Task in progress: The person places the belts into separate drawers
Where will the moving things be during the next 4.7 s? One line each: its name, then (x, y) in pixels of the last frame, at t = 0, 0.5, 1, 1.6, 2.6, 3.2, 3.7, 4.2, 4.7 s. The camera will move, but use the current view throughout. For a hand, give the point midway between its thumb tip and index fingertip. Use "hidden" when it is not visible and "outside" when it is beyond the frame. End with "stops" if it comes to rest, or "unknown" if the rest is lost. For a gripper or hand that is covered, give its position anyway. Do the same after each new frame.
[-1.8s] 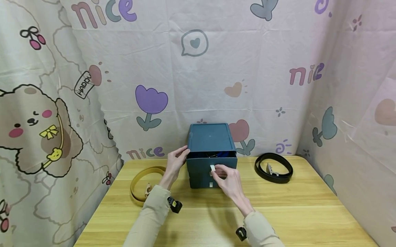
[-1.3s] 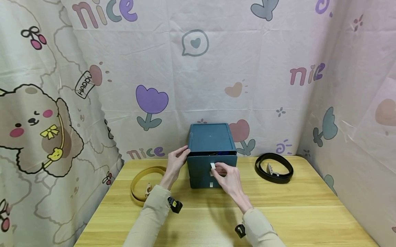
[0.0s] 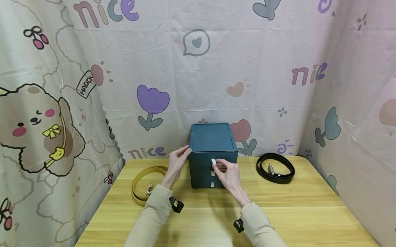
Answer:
right hand: (209, 166) (209, 164) (209, 164) (210, 168) (209, 178) (209, 178) (209, 179) (209, 182) (209, 184)

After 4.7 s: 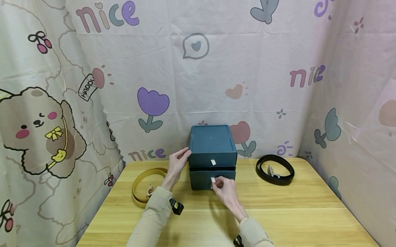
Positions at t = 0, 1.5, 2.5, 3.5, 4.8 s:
teal drawer with white pull tab: (212, 178) (213, 182) (214, 186) (214, 190) (214, 195)
right hand: (209, 185) (210, 191) (210, 195) (211, 200) (211, 206)

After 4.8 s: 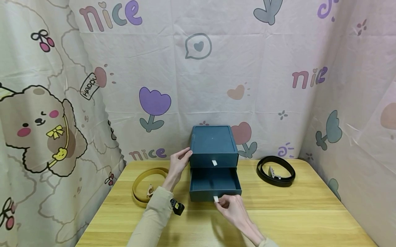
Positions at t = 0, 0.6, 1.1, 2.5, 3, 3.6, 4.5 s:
teal drawer with white pull tab: (215, 196) (216, 198) (216, 200) (216, 206) stops
right hand: (212, 207) (213, 210) (214, 213) (213, 219) (213, 220) (213, 220) (220, 215)

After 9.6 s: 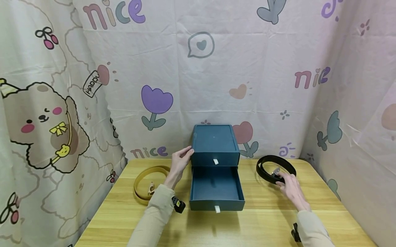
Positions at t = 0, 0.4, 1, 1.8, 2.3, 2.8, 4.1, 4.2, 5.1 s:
coiled black belt: (276, 170) (276, 169) (275, 167) (273, 165) (267, 169) (260, 175) (231, 185) (229, 185) (219, 186)
right hand: (275, 180) (275, 179) (276, 178) (275, 178) (271, 181) (264, 187) (235, 198) (233, 198) (221, 195)

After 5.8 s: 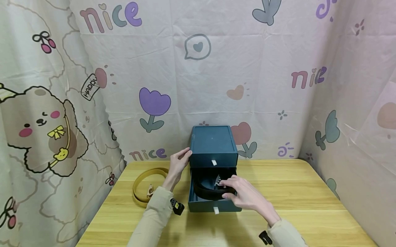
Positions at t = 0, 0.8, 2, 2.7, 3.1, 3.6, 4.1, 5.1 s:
right hand: (218, 192) (216, 192) (217, 198) (218, 199) (218, 200) (218, 199) (219, 190) (224, 203)

